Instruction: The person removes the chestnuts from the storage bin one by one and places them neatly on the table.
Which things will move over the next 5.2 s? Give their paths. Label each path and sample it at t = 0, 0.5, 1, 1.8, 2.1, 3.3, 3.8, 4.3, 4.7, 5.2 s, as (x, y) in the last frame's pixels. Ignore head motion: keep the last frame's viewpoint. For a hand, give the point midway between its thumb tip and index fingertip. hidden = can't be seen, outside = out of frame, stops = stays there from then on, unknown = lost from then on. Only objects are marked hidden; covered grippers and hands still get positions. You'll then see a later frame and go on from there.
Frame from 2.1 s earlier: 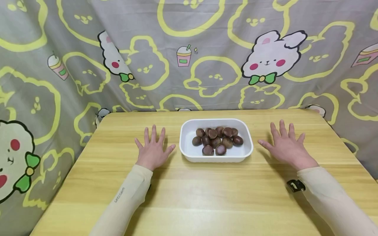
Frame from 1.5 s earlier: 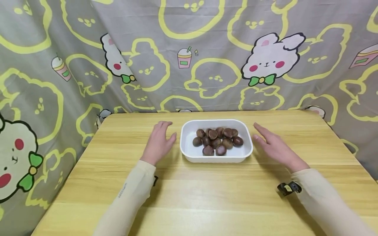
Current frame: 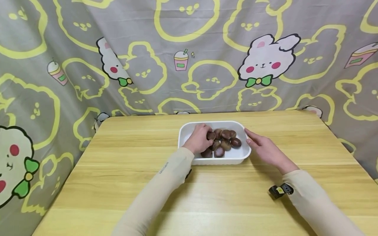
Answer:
brown chestnut: (211, 136) (211, 136) (205, 135) (184, 126) (174, 125) (167, 139) stops
left hand: (213, 136) (214, 137) (208, 136) (186, 126) (176, 126) (168, 139) (167, 137) (181, 130) (196, 138) (197, 144)

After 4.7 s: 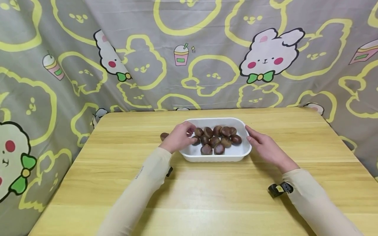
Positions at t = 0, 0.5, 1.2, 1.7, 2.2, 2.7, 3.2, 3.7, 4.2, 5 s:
brown chestnut: (196, 140) (196, 140) (197, 140) (195, 133) (184, 133) (156, 132) (151, 137) stops
left hand: (196, 136) (197, 141) (196, 143) (199, 138) (184, 134) (156, 133) (151, 137) (151, 140) (151, 139) (178, 125)

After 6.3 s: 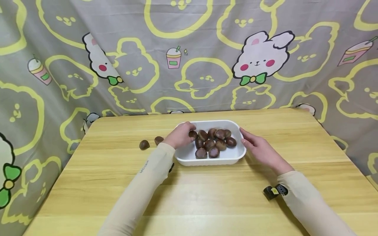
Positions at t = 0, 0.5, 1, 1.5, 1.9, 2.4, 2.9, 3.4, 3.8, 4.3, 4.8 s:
brown chestnut: (193, 135) (193, 137) (193, 139) (192, 137) (192, 136) (183, 133) (165, 132) (142, 137) (134, 141) (132, 148) (132, 148)
left hand: (195, 135) (193, 138) (192, 139) (193, 139) (193, 138) (184, 135) (165, 133) (143, 137) (134, 142) (131, 149) (132, 149)

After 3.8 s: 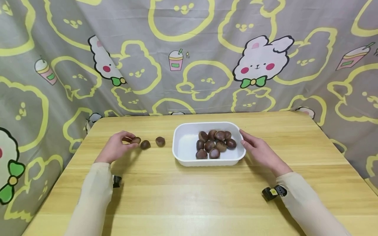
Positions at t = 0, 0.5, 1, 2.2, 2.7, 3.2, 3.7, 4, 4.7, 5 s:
brown chestnut: (136, 140) (133, 148) stops
brown chestnut: (201, 155) (201, 155) (201, 155) (201, 155) (201, 155) (203, 155) (203, 156) (203, 156) (196, 144) (178, 139)
left hand: (136, 142) (133, 148) (133, 149) (178, 136) (199, 151) (202, 155) (202, 156) (203, 157) (194, 144) (177, 139)

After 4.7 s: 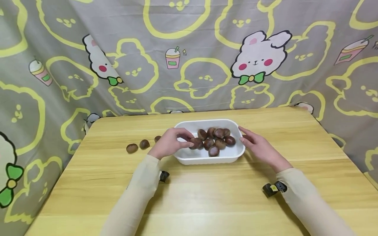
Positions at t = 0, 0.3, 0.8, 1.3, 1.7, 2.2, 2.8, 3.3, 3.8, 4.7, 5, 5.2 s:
brown chestnut: (194, 143) (177, 138) (157, 145) (157, 155) (156, 155) (153, 151) stops
left hand: (193, 143) (176, 138) (156, 145) (156, 154) (155, 154) (153, 150) (174, 138) (201, 139) (200, 143) (201, 145) (201, 144) (199, 141)

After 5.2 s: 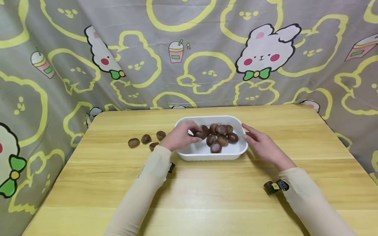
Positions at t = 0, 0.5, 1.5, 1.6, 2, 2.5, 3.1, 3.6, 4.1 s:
dark brown chestnut: (201, 134) (187, 132) (145, 141) (143, 144) (141, 149) (141, 151) stops
left hand: (202, 138) (188, 134) (145, 143) (143, 145) (140, 150) (141, 152) (140, 145) (162, 131) (202, 138)

